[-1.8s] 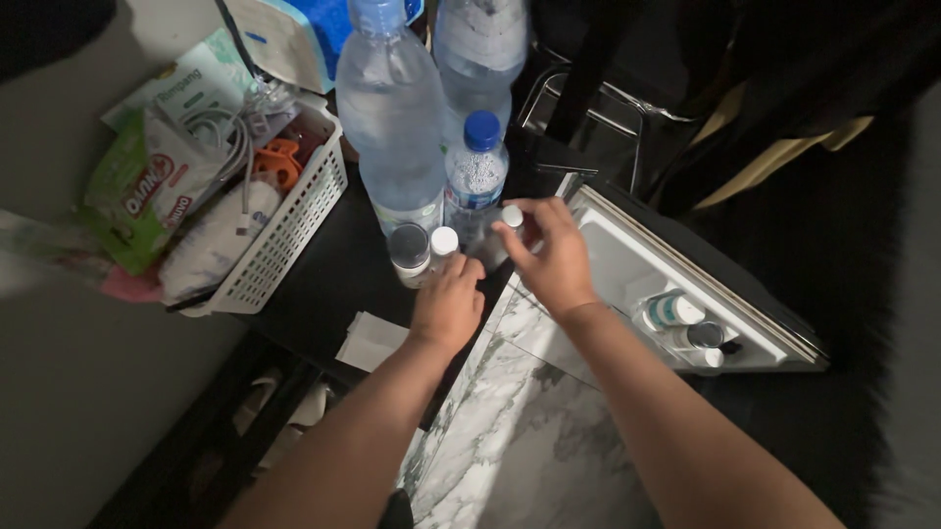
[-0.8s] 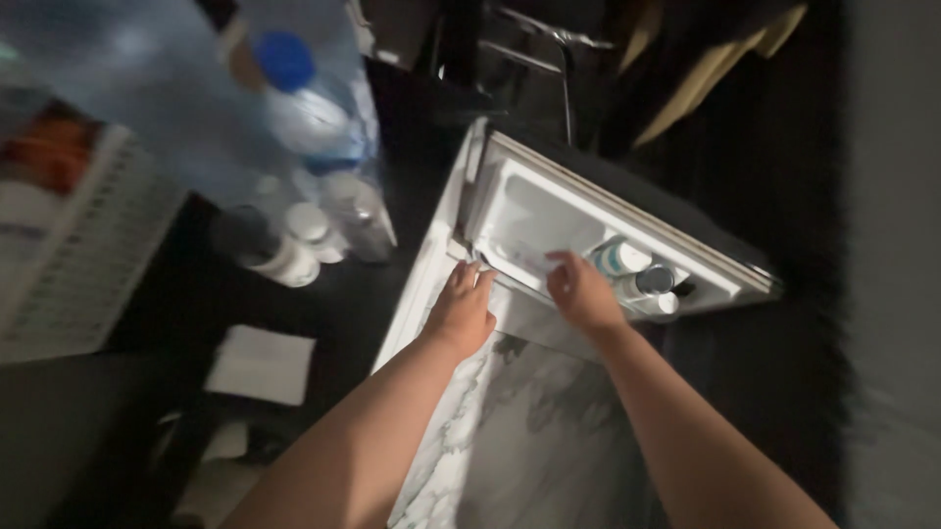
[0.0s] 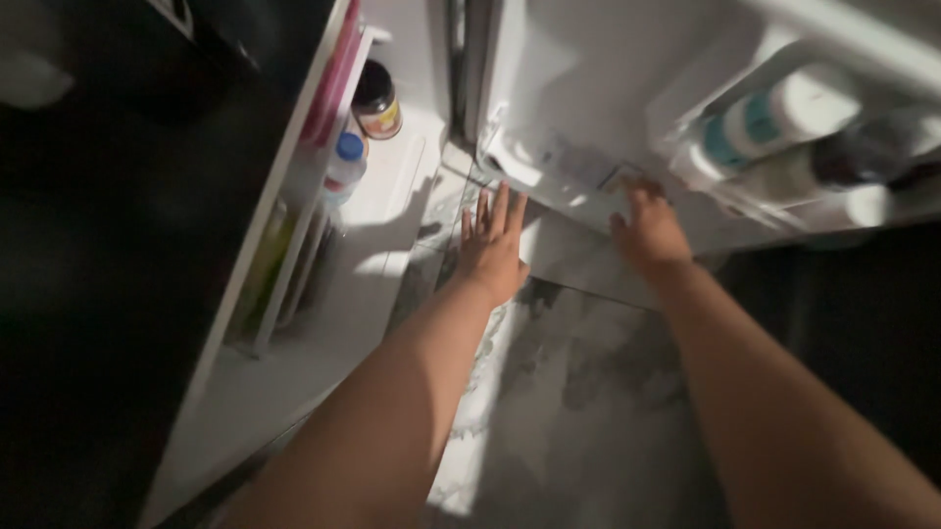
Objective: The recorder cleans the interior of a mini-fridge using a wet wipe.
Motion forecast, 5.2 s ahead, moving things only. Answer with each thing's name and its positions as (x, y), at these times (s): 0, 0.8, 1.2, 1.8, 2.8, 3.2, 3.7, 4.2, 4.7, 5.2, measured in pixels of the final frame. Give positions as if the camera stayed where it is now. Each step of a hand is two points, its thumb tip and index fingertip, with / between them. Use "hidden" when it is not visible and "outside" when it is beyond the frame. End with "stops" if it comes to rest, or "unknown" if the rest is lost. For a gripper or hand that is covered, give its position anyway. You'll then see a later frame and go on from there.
flat white sachet: (581, 165) (575, 202) (528, 191) hidden hidden hidden hidden outside outside outside
left hand: (524, 265)/(519, 191) (515, 264)/(512, 195) (516, 261)/(511, 187) (514, 172)/(524, 48) (149, 214)/(95, 139) outside outside outside outside unknown
right hand: (614, 217)/(625, 177) (629, 206)/(635, 201) (598, 194)/(603, 190) (631, 117)/(629, 101) (439, 132)/(416, 107) (214, 275)/(255, 221) outside outside outside unknown

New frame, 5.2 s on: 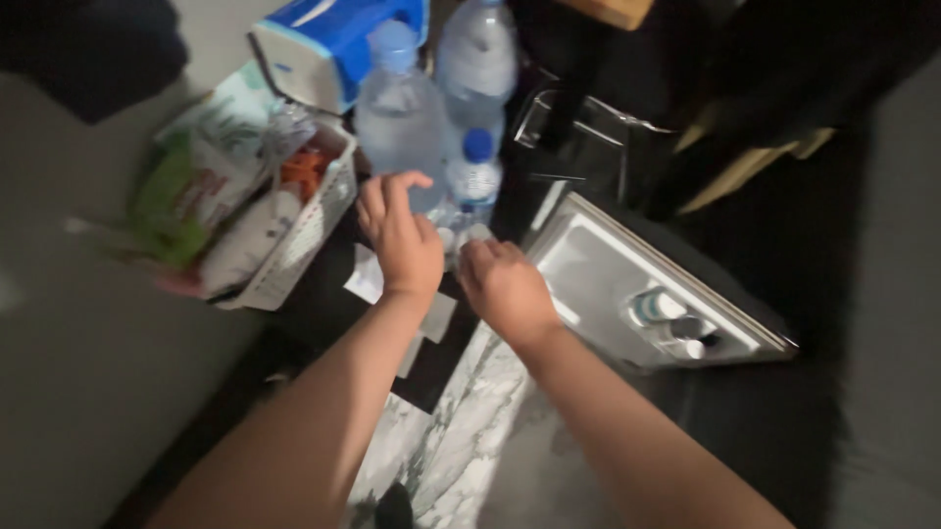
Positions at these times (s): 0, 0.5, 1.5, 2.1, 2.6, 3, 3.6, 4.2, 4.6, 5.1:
white bottle with dark cap: (682, 329) (682, 329) (682, 329) (691, 320) (659, 278) (566, 238) (513, 222) (513, 204) stops
left hand: (417, 218)/(422, 182) (592, 302)/(617, 283) (611, 341)/(630, 312) (609, 342)/(624, 310) (598, 309)/(607, 257) (538, 314)/(517, 256) (533, 305)/(500, 250) (557, 320)/(536, 260) (611, 350)/(608, 295) (618, 350)/(620, 302)
right hand: (464, 268)/(471, 259) (641, 287)/(648, 274) (679, 336)/(695, 303) (686, 333)/(701, 303) (646, 289)/(664, 253) (561, 252)/(573, 209) (514, 231)/(515, 187) (613, 260)/(622, 241) (702, 348)/(711, 343) (650, 337)/(688, 306)

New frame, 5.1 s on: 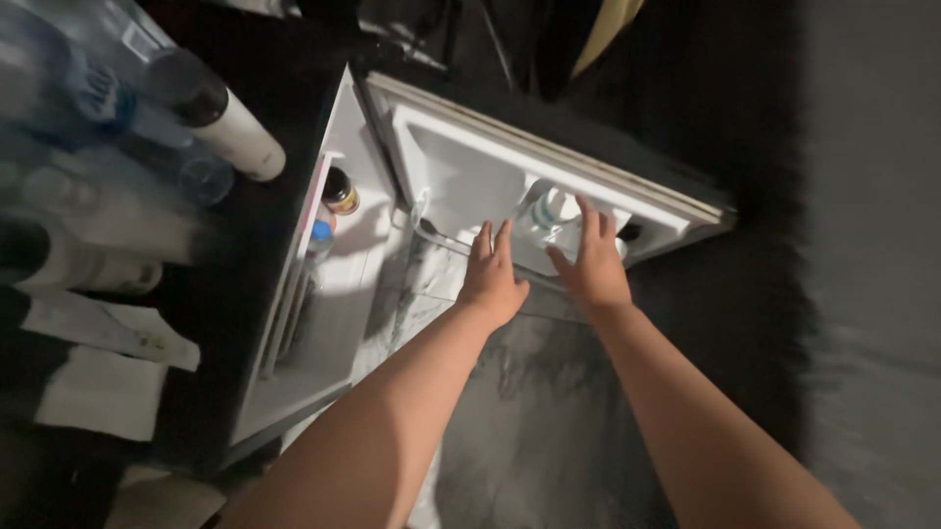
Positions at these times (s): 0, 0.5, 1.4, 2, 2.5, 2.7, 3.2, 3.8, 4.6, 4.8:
white bottle with teal label: (553, 209) (557, 197) (565, 211) (490, 191) (340, 195) (301, 196) (261, 196) (239, 185) (281, 140) (281, 140)
left hand: (521, 281)/(503, 219) (514, 283)/(496, 224) (514, 268)/(498, 208) (447, 262)/(406, 185) (364, 285)/(293, 208) (350, 291)/(274, 214) (346, 289)/(263, 224) (339, 289)/(268, 226) (478, 272)/(454, 195) (493, 263)/(479, 195)
right hand: (549, 252)/(581, 195) (546, 231)/(582, 178) (551, 234)/(595, 192) (473, 228)/(516, 162) (351, 243)/(361, 159) (316, 244)/(323, 158) (284, 239)/(272, 164) (281, 232)/(249, 146) (552, 225)/(569, 206) (557, 225)/(575, 191)

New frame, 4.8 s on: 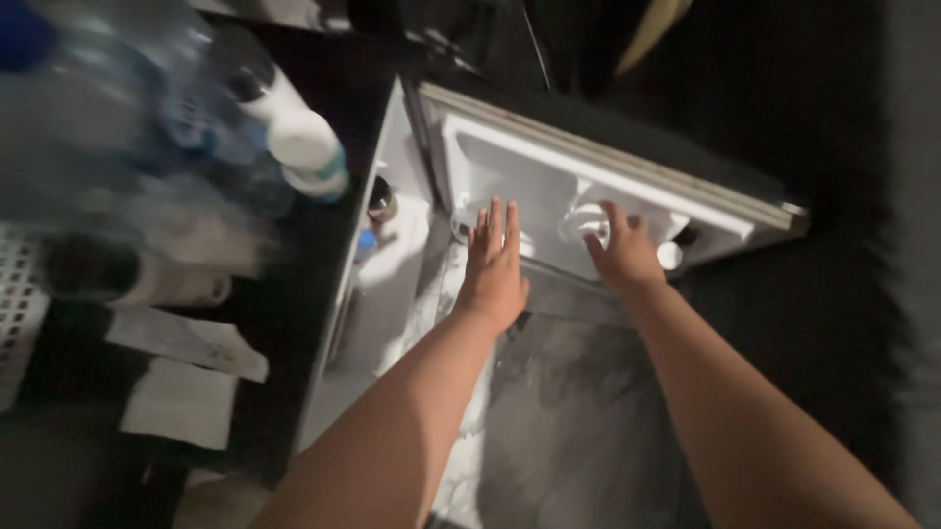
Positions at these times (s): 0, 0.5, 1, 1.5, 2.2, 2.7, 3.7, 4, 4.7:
round white jar: (590, 225) (590, 225) (608, 214) (590, 216) (453, 206) (374, 225) (386, 309) stops
left hand: (519, 276)/(508, 205) (526, 275)/(517, 209) (520, 273)/(504, 207) (482, 283)/(457, 211) (429, 326)/(376, 231) (380, 337)/(324, 259) (372, 341)/(321, 267) (383, 383)/(296, 283) (288, 461)/(67, 257)
right hand: (587, 237)/(606, 201) (584, 226)/(617, 208) (584, 226)/(629, 211) (571, 235)/(617, 192) (441, 243)/(457, 158) (360, 260)/(359, 182) (352, 238)/(353, 174) (391, 241)/(387, 185) (440, 220)/(443, 136)

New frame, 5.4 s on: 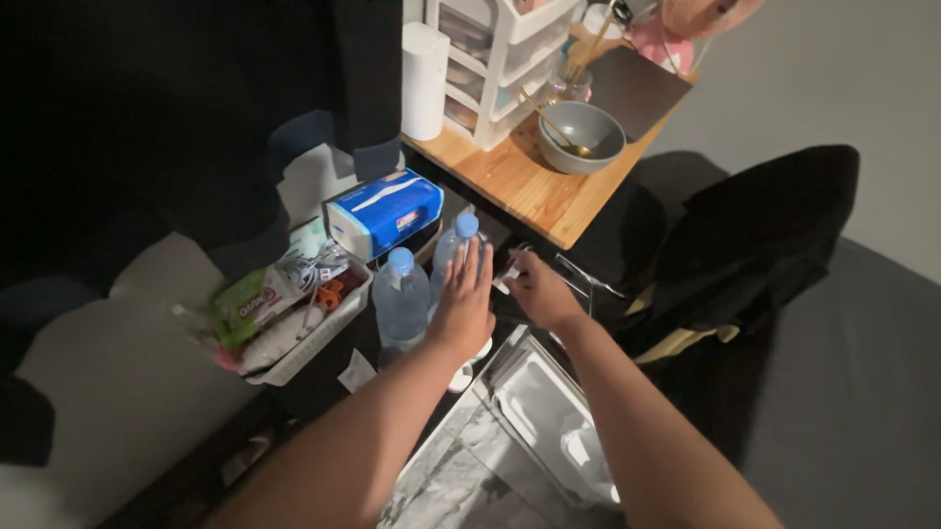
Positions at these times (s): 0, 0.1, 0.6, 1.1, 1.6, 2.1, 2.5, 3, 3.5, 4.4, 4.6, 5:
white bottle with dark cap: (504, 310) (504, 310) (504, 310) (504, 310) (504, 310) (504, 310) (504, 310) (504, 310) (507, 278) hidden hidden hidden
large water bottle with light blue cap: (401, 304) (401, 304) (388, 275) (398, 281) (438, 260) (451, 230) (455, 227) (466, 175) stops
large water bottle with light blue cap: (457, 248) (457, 248) (431, 233) (434, 224) (476, 189) (485, 171) (491, 171) (503, 133) stops
small water bottle with dark blue cap: (472, 270) (472, 270) (472, 270) (472, 270) (472, 270) (472, 270) (472, 270) (472, 270) (489, 276) (485, 243) (485, 237) (496, 204)
left hand: (491, 312)/(487, 246) (485, 298)/(479, 231) (460, 274)/(456, 217) (453, 292)/(442, 260) (455, 253)/(449, 238) (455, 223)/(445, 202) (466, 217)/(453, 194) (489, 246)/(499, 230) (497, 287)/(503, 263) (496, 241)/(502, 230) (496, 243)/(503, 229) (510, 242)/(520, 224)
right hand: (505, 281)/(514, 252) (495, 268)/(505, 235) (472, 252)/(480, 208) (490, 237)/(493, 213) (492, 207)/(496, 183) (483, 191)/(486, 167) (484, 190)/(490, 163) (505, 243)/(507, 230) (507, 299)/(498, 264) (504, 264)/(503, 239) (500, 255)/(499, 235) (517, 270)/(519, 256)

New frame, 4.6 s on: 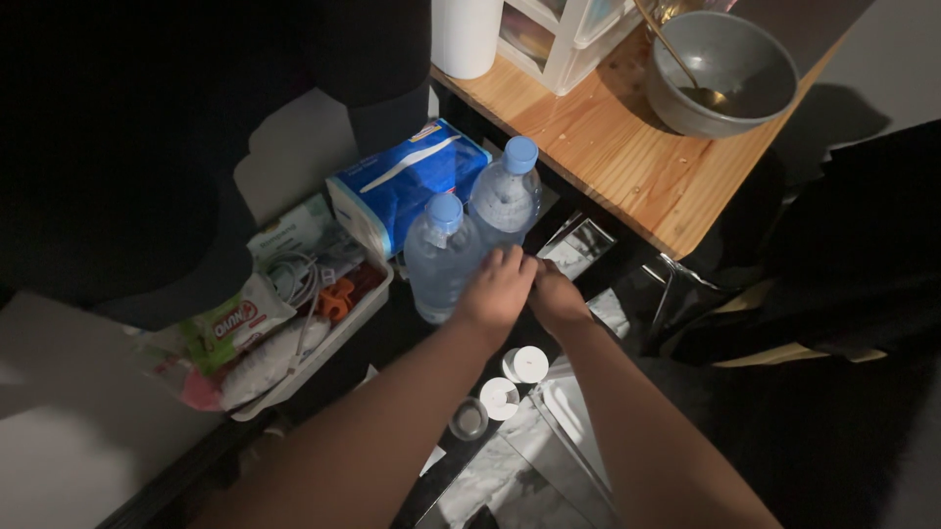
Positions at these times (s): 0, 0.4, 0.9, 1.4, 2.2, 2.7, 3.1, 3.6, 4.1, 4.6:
small clear bottle with silver cap: (469, 419) (469, 419) (469, 419) (469, 419) (469, 419) (469, 419) (469, 419) (469, 419) (469, 419) (485, 393)
white bottle with teal label: (526, 364) (526, 364) (528, 352) (523, 334) (525, 306) (531, 298) stops
round white jar: (500, 398) (500, 398) (500, 398) (500, 398) (500, 398) (500, 398) (508, 360) (515, 325) (510, 332) (510, 332)
white bottle with dark translucent cap: (428, 395) (428, 395) (428, 395) (428, 395) (428, 395) (428, 395) (428, 395) (428, 395) (428, 395) (438, 359)
left hand: (513, 293)/(524, 273) (526, 316)/(544, 290) (526, 326)/(529, 315) (514, 345)/(526, 328) (510, 339)/(521, 331) (512, 328)/(509, 340) (517, 328)/(514, 334) (520, 313)/(515, 298) (490, 328)/(495, 326) (451, 398)/(465, 345)
right hand: (523, 288)/(525, 259) (544, 306)/(550, 283) (539, 327)/(535, 336) (538, 313)/(521, 326) (530, 339)/(529, 327) (536, 340)/(534, 368) (532, 337)/(518, 358) (541, 324)/(525, 328) (516, 348)/(514, 360) (479, 417)/(479, 388)

